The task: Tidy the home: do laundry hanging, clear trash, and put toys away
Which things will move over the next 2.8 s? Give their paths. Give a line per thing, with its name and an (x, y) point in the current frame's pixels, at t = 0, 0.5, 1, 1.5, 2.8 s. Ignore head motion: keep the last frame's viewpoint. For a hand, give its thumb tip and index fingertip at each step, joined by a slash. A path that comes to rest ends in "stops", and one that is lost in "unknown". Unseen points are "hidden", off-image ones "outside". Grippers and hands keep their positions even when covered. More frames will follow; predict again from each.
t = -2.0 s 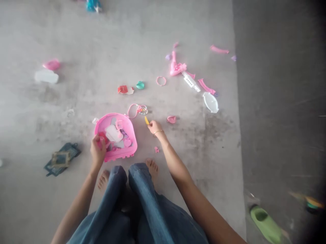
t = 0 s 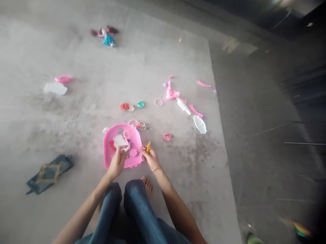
small yellow toy: (149, 146) (164, 110) (170, 84) (172, 76) (136, 140)
tiny pink toy accessory: (144, 148) (160, 111) hidden hidden hidden
left hand: (126, 152)/(127, 148) (141, 119)/(142, 115) (149, 110)/(150, 105) (149, 110)/(149, 107) (135, 111)/(137, 112)
right hand: (140, 149)/(141, 148) (159, 110)/(160, 109) (167, 86)/(169, 84) (171, 77)/(173, 78) (132, 139)/(134, 138)

